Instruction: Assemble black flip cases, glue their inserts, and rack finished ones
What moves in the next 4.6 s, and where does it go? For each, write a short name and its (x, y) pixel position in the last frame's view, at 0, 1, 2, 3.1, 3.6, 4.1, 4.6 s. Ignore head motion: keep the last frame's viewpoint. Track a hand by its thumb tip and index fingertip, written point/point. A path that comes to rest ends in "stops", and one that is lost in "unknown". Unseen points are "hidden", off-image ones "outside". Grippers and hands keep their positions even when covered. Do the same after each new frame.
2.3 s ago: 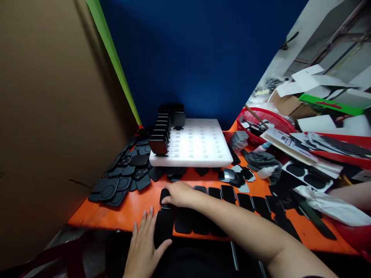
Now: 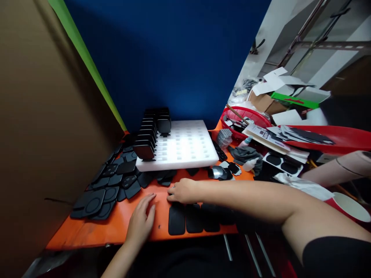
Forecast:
black flip case: (177, 215) (164, 128) (164, 131) hidden hidden hidden hidden
black flip case: (195, 219) (195, 219) (194, 213) (170, 125) (163, 133) stops
black flip case: (211, 219) (211, 219) (211, 219) (211, 219) (211, 219) (211, 219) (211, 211)
right hand: (178, 202)/(171, 202) (167, 138)/(166, 138) (196, 202)/(186, 199) (176, 135)/(173, 134) (167, 135)/(168, 132) (169, 133)/(167, 130) (218, 201)/(202, 190)

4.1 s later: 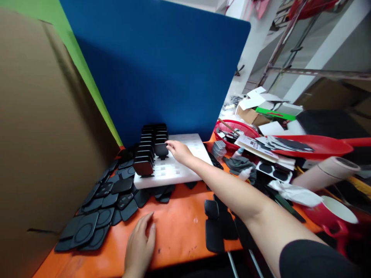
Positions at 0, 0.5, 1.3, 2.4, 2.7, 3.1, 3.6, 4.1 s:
black flip case: (213, 226) (212, 224) (169, 191) (165, 153) (164, 153) (164, 153) (164, 153) hidden
black flip case: (227, 222) (227, 222) (227, 222) (227, 222) (227, 217) (226, 222) (191, 194) (162, 153)
left hand: (151, 223)/(151, 213) (155, 222)/(153, 212) (163, 195)/(165, 184) (154, 156)/(165, 146) (189, 195)/(194, 184) (226, 245)/(216, 216) (183, 196)/(179, 192) (163, 145)/(165, 139)
right hand: (167, 147)/(165, 143) (219, 213)/(201, 202) (173, 193)/(168, 191) (173, 160)/(171, 157) (222, 203)/(212, 198) (220, 211)/(214, 194) (205, 182)/(202, 181) (166, 160)/(164, 161)

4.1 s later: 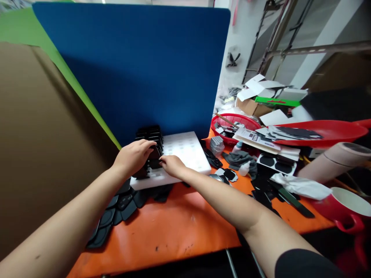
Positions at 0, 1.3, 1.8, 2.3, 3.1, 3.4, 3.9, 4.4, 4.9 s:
black flip case: (243, 227) (243, 227) (240, 216) (202, 236) (155, 168) (154, 165) stops
black flip case: (259, 228) (259, 228) (259, 228) (259, 228) (259, 228) (259, 228) (263, 219) (191, 136) (170, 125)
left hand: (152, 148)/(155, 143) (199, 229)/(209, 217) (258, 254)/(259, 227) (198, 247)/(204, 262) (141, 173)/(154, 159) (165, 192)/(171, 176) (238, 230)/(251, 215) (192, 170)/(189, 158) (189, 165)/(185, 155)

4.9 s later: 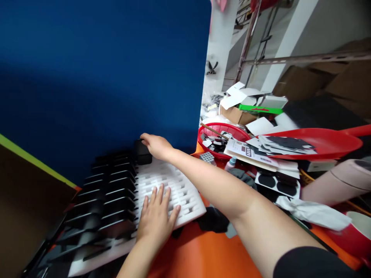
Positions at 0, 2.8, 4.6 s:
black flip case: (143, 152) (142, 185) hidden
black flip case: hidden (271, 272) (141, 162)
left hand: (175, 206)/(169, 188) outside (153, 220)/(151, 209)
right hand: (142, 141)/(139, 140) outside (135, 154)/(136, 154)

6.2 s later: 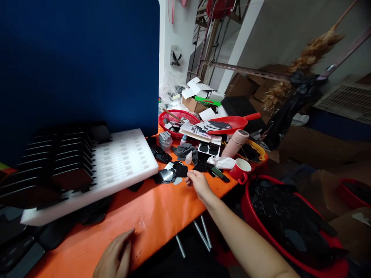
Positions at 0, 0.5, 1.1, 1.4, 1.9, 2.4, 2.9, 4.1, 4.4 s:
black flip case with exposed insert: hidden hidden hidden hidden outside outside (133, 201) (157, 217) (152, 228)
black flip case with exposed insert: hidden hidden hidden hidden hidden outside (129, 246) (121, 244) (133, 251)
left hand: (130, 244)/(132, 233) (132, 241)/(138, 231) (86, 222)/(91, 210) outside outside outside (109, 239)/(91, 228) (121, 255)/(122, 254) (135, 260)/(139, 249)
right hand: (187, 170)/(185, 173) (178, 204)/(176, 203) (154, 219)/(152, 221) (130, 234)/(129, 238) (136, 239)/(134, 243) (114, 244)/(115, 235) (146, 191)/(150, 191) (158, 195)/(155, 189) (138, 230)/(134, 228)

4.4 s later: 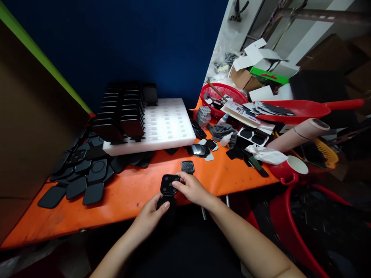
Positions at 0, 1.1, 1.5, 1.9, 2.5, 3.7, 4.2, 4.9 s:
black flip case with exposed insert: (188, 170) (188, 170) (188, 170) (188, 170) (188, 170) (188, 170) (188, 179) (184, 181)
black flip case with exposed insert: (168, 196) (172, 189) (170, 193) (171, 192) (171, 191) (170, 193) (155, 182) (156, 183)
left hand: (170, 203)/(172, 197) (173, 222)/(172, 202) (170, 211)/(170, 193) (175, 208)/(171, 193) (175, 207)/(171, 194) (174, 204)/(169, 194) (159, 194)/(150, 176) (184, 191)/(175, 180)
right hand: (173, 183)/(170, 181) (180, 165)/(180, 172) (177, 167)/(178, 173) (176, 167)/(176, 173) (178, 166)/(175, 172) (174, 174)/(170, 173) (186, 191)/(195, 176) (187, 184)/(190, 185)

